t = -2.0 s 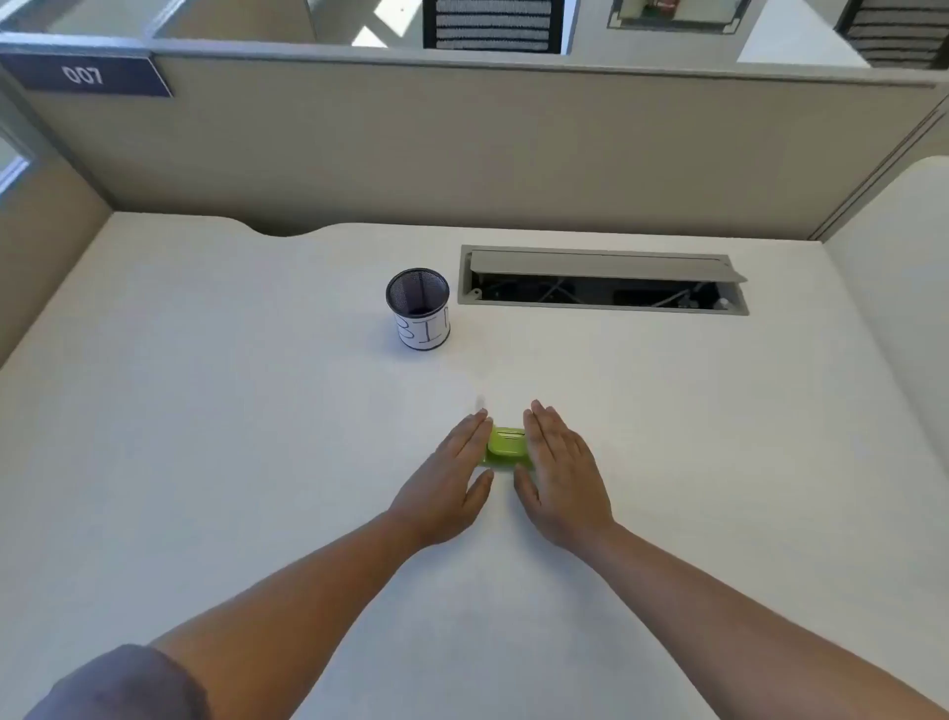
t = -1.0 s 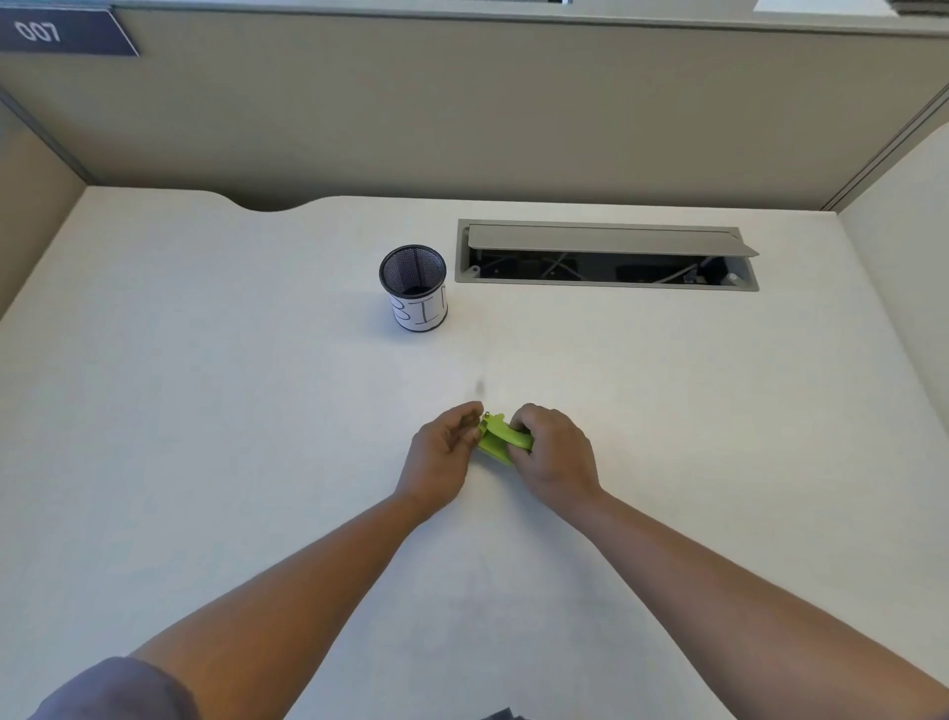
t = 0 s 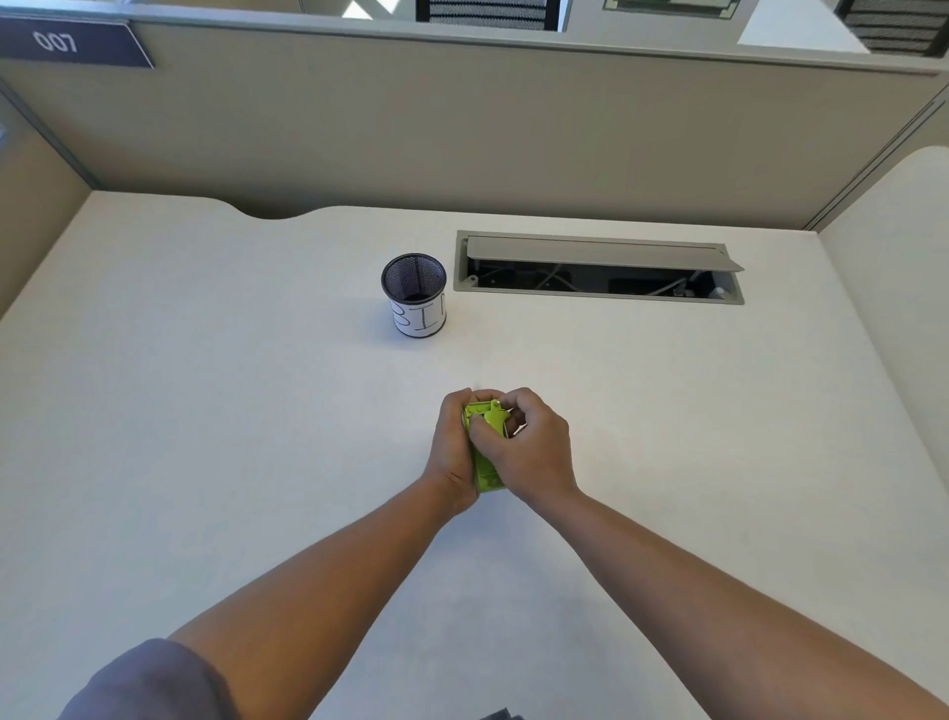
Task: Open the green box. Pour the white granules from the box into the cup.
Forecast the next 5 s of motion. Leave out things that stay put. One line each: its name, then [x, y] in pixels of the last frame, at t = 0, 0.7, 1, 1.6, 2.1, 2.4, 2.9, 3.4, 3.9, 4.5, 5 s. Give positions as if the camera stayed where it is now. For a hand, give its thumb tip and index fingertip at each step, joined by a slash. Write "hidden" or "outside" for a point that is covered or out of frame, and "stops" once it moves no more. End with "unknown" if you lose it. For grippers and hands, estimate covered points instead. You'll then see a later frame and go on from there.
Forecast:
green hole punch (box body): [486, 439] [487, 439] [486, 439] [491, 424] [490, 431] [502, 422] [525, 411] [530, 421] stops
clear plastic tray: hidden hidden hidden hidden hidden [476, 436] [481, 430] [467, 430] [462, 430] [461, 427] [445, 377]
left hand: [483, 395]/[510, 407] [489, 403]/[505, 414] [490, 402]/[503, 414] [462, 381]/[515, 399] [455, 384]/[513, 399] [458, 383]/[508, 401] [461, 378]/[515, 393] [450, 381]/[499, 400] [443, 384]/[492, 400] [441, 380]/[490, 396] [420, 335]/[467, 343]
right hand: [473, 422]/[492, 412] [476, 428]/[492, 420] [476, 426]/[492, 419] [479, 411]/[498, 406] [489, 407]/[499, 405] [506, 390]/[504, 399] [526, 378]/[516, 391] [529, 390]/[531, 393] [514, 416]/[523, 405] [513, 415]/[535, 389] [481, 397]/[483, 396]

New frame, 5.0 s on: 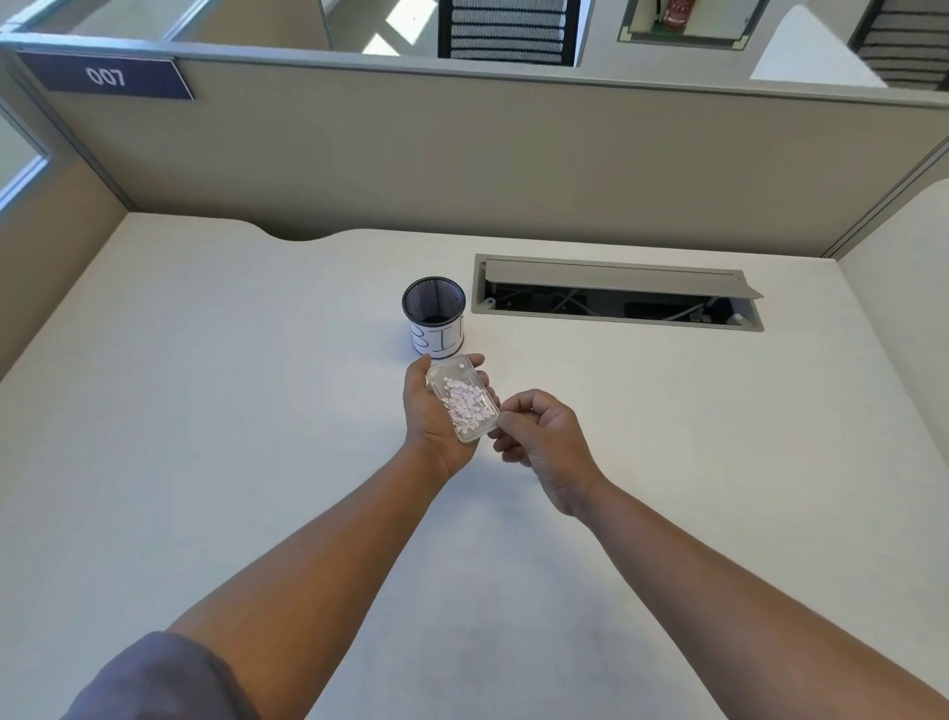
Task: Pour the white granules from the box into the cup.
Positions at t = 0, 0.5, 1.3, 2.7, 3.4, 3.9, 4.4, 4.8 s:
clear plastic tray: [464, 398] [475, 350] [452, 296] [429, 306] [432, 295] [454, 283] [456, 290] [474, 311]
left hand: [440, 356]/[487, 364] [416, 349]/[428, 341] [454, 317]/[410, 277] [451, 314]/[417, 276] [460, 315]/[416, 278] [460, 314]/[421, 282] [460, 320]/[412, 279] [461, 332]/[435, 314]
right hand: [500, 419]/[501, 418] [511, 375]/[510, 366] [484, 286]/[483, 293] [456, 305]/[450, 305] [467, 299]/[460, 301] [486, 296]/[486, 285] [484, 310]/[488, 297] [495, 334]/[509, 323]

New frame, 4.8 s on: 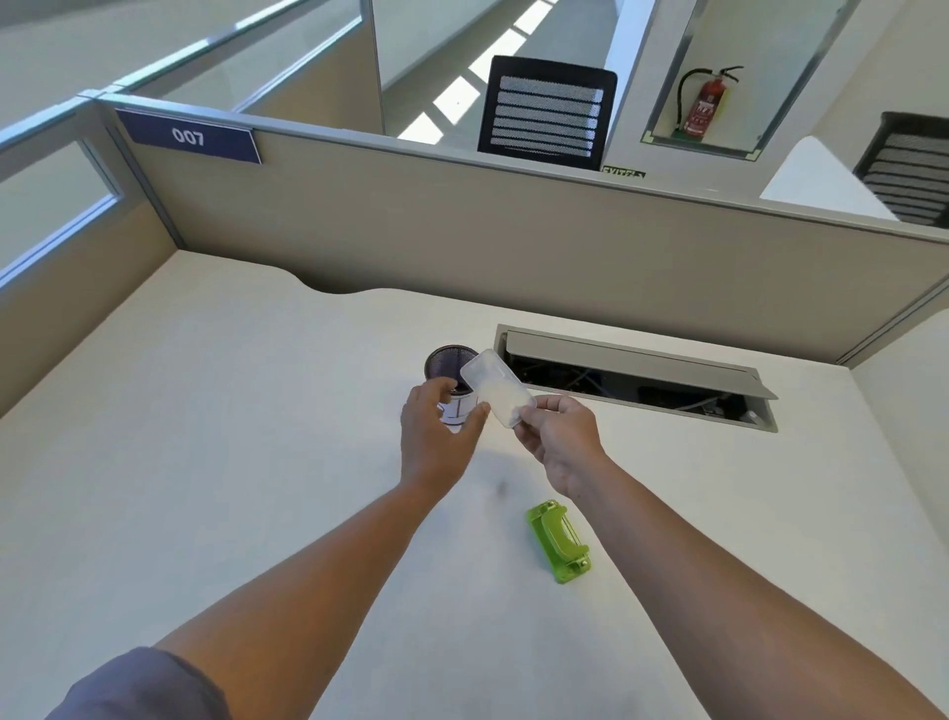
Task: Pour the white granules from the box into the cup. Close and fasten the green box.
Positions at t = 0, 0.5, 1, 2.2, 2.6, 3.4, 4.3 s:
green hole punch (box body): [559, 540] [559, 540] [550, 524] [539, 513] [545, 517] [537, 518] [527, 527]
clear plastic tray: [497, 387] [505, 465] [507, 502] [517, 525] [525, 526] [527, 530] [515, 536]
left hand: [482, 408]/[458, 386] [499, 461]/[509, 459] [502, 505]/[511, 495] [516, 555]/[533, 514] [529, 553]/[538, 511] [539, 559]/[552, 516] [502, 488]/[549, 510]
right hand: [516, 413]/[530, 403] [527, 499]/[536, 491] [544, 551]/[556, 520] [552, 518]/[547, 482] [556, 519]/[558, 477] [545, 515]/[550, 473] [537, 525]/[533, 480]

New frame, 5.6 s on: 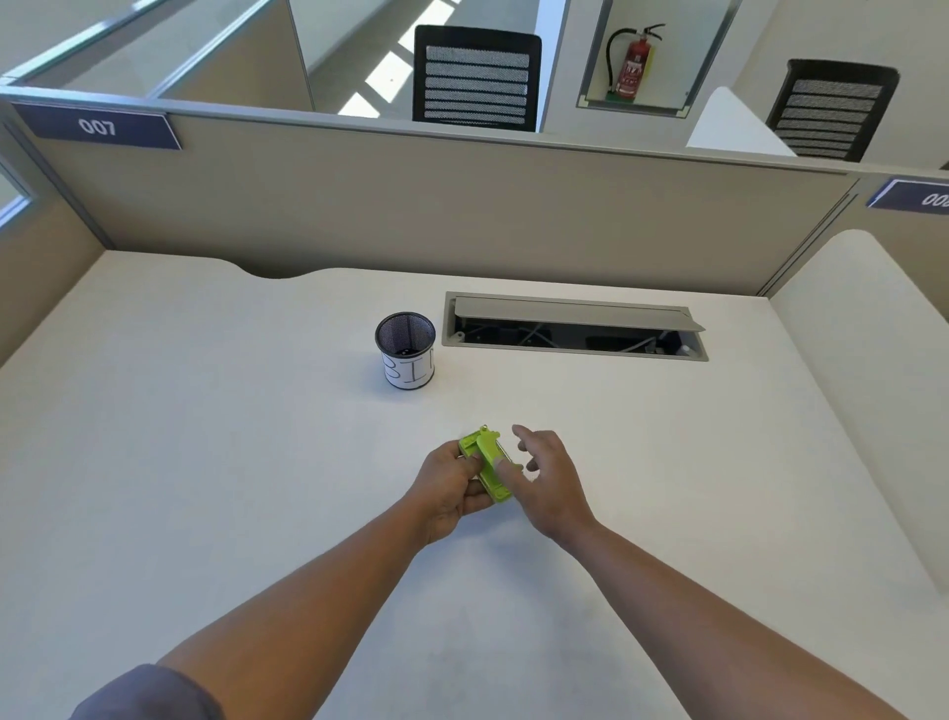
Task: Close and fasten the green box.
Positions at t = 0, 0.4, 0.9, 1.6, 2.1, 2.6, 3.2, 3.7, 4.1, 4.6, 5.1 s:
green hole punch (box body): [488, 462] [489, 459] [494, 459] [492, 459] [491, 464] [488, 461] [487, 467] [493, 468] [498, 484] [503, 482] [499, 488]
left hand: [483, 456]/[494, 450] [475, 453]/[482, 448] [489, 492]/[490, 443] [490, 495]/[472, 436] [480, 478]/[473, 456] [479, 480]/[483, 478] [483, 492]/[472, 453] [462, 443]/[472, 458] [469, 468]/[473, 465] [463, 464]/[474, 468] [471, 471]/[479, 477]
right hand: [500, 460]/[507, 432] [514, 467]/[503, 475] [518, 474]/[506, 477] [515, 480]/[504, 476] [516, 477]/[507, 469] [496, 480]/[495, 477] [498, 498]/[494, 482] [526, 481]/[511, 469] [525, 475]/[520, 475] stops

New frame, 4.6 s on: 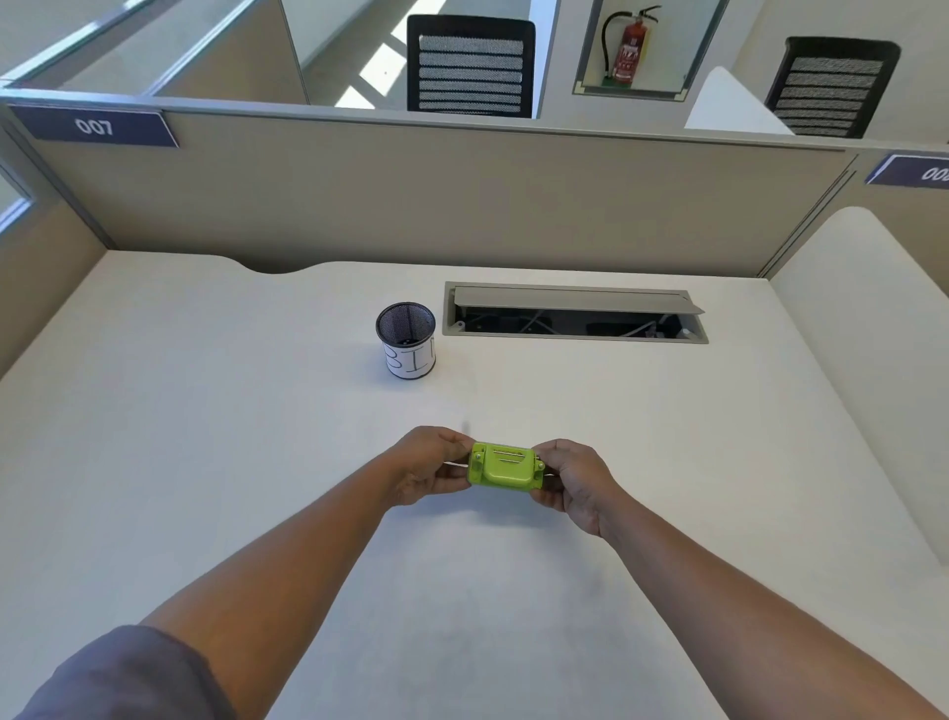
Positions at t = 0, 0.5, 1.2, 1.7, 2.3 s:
left hand: [466, 450]/[477, 453] [473, 456]/[482, 462] [494, 458]/[496, 457] [486, 500]/[495, 443] [487, 480]/[493, 441]
right hand: [533, 457]/[529, 458] [528, 458]/[525, 460] [518, 461]/[517, 465] [537, 475]/[517, 447] [526, 485]/[520, 452]

